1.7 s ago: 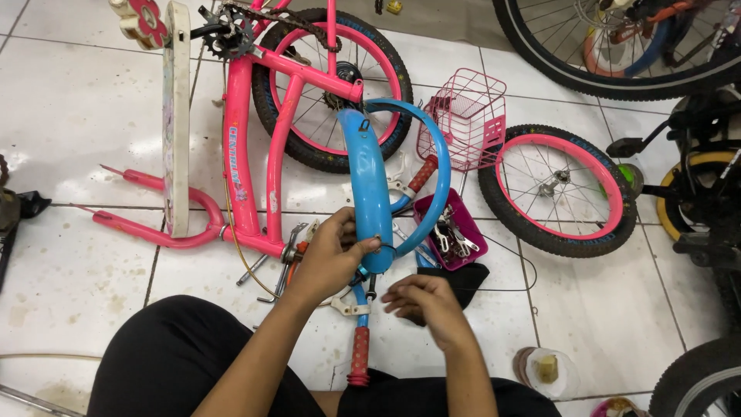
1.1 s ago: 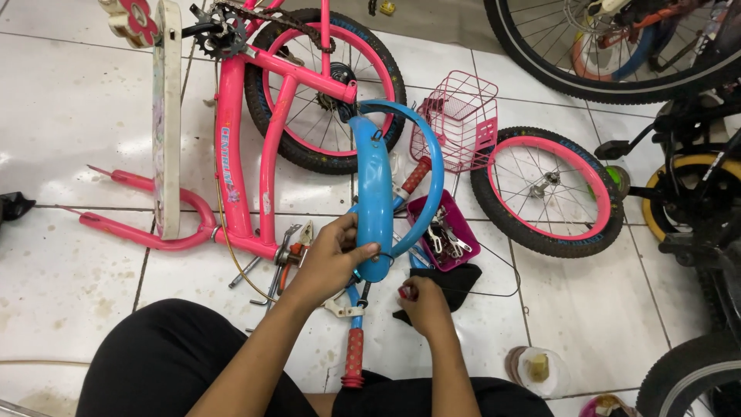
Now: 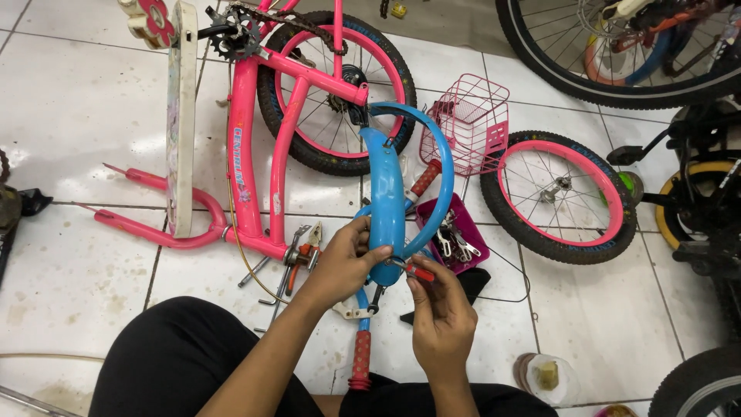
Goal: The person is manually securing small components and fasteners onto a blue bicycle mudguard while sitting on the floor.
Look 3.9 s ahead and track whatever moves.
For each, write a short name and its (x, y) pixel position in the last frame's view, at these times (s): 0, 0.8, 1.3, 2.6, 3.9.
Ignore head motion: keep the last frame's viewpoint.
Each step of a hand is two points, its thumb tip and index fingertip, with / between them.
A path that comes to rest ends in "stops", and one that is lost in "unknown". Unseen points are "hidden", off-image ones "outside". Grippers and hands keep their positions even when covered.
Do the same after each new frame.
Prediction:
blue bicycle mudguard: (387, 202) (387, 198) (406, 193) (397, 195) (383, 192)
stubby red-handled screwdriver: (417, 272) (400, 266) hidden hidden hidden
left hand: (386, 253)/(383, 224) (388, 252)/(388, 225) (399, 263)/(403, 238) (400, 260)/(401, 241) (395, 254)/(387, 239)
right hand: (410, 285)/(421, 260) (402, 297)/(399, 273) (396, 298)/(405, 270) (394, 284)/(414, 299) (414, 288)/(418, 295)

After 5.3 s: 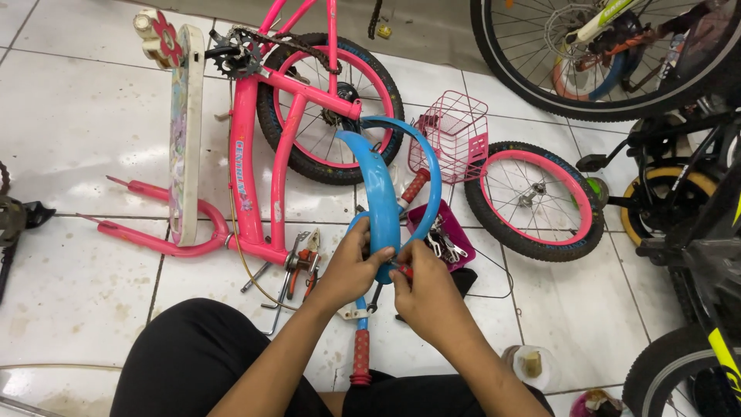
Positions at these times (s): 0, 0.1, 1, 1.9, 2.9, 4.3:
left hand: (392, 250)/(389, 233) (387, 252)/(383, 225) (387, 250)/(376, 218) (379, 247)/(361, 213) stops
right hand: (395, 275)/(399, 263) (397, 278)/(401, 262) (395, 276)/(395, 248) (392, 282)/(396, 263) (396, 285)/(401, 268) (390, 284)/(412, 254)

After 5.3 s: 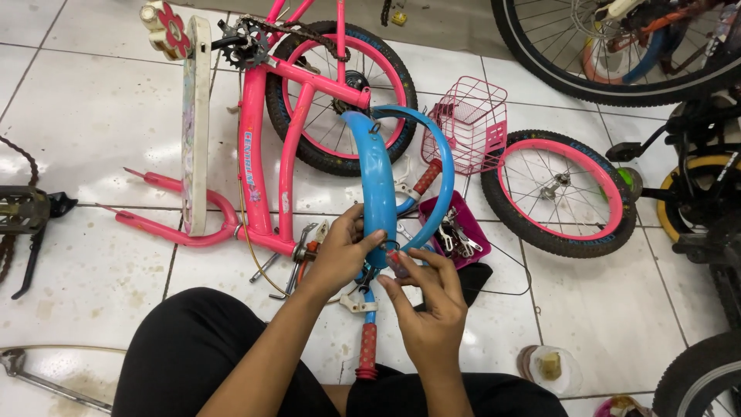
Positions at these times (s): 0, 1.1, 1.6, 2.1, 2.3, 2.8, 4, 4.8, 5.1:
right hand: (380, 282)/(398, 255) (390, 282)/(393, 260) (386, 281)/(415, 254) (394, 278)/(405, 256) (393, 278)/(403, 260) (397, 279)/(409, 258) (398, 278)/(401, 252) (400, 279)/(407, 257) (398, 277)/(412, 253)

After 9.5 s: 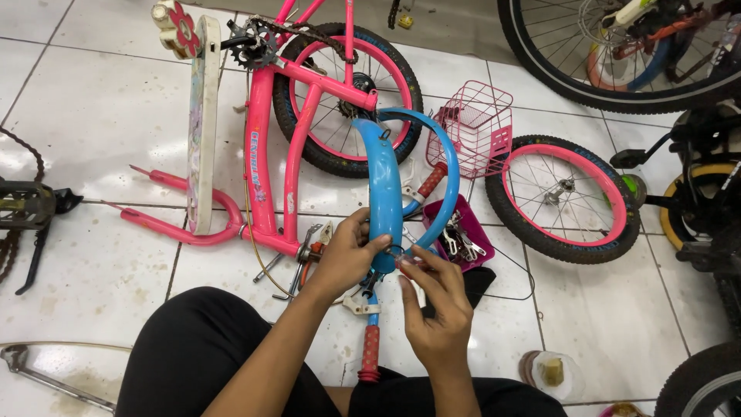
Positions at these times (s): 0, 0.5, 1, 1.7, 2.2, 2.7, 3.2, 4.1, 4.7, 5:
right hand: (399, 282)/(401, 263) (401, 281)/(411, 258) (393, 280)/(398, 266) (398, 279)/(407, 261) (407, 275)/(411, 250) (392, 281)/(400, 274) (402, 280)/(410, 258) (402, 278)/(409, 258) (392, 282)/(408, 254) (407, 279)/(416, 253)

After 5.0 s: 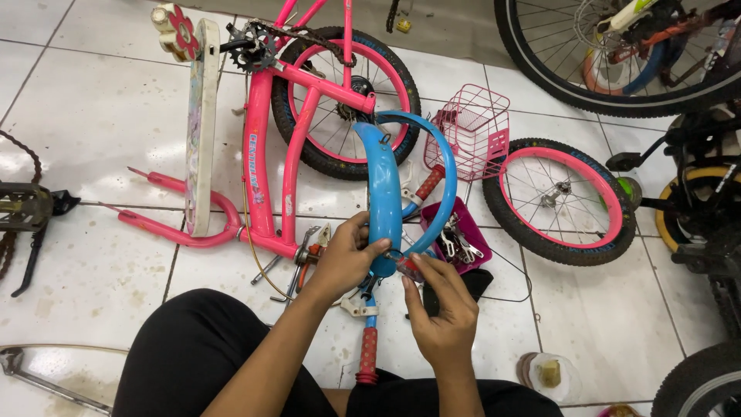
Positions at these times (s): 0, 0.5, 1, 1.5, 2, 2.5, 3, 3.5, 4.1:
right hand: (405, 282)/(414, 257) (403, 282)/(407, 258) (401, 288)/(395, 268) (404, 292)/(399, 267) (398, 286)/(415, 252) (392, 289)/(399, 265) (401, 287)/(426, 248) (404, 284)/(406, 275) (393, 292)/(405, 269)

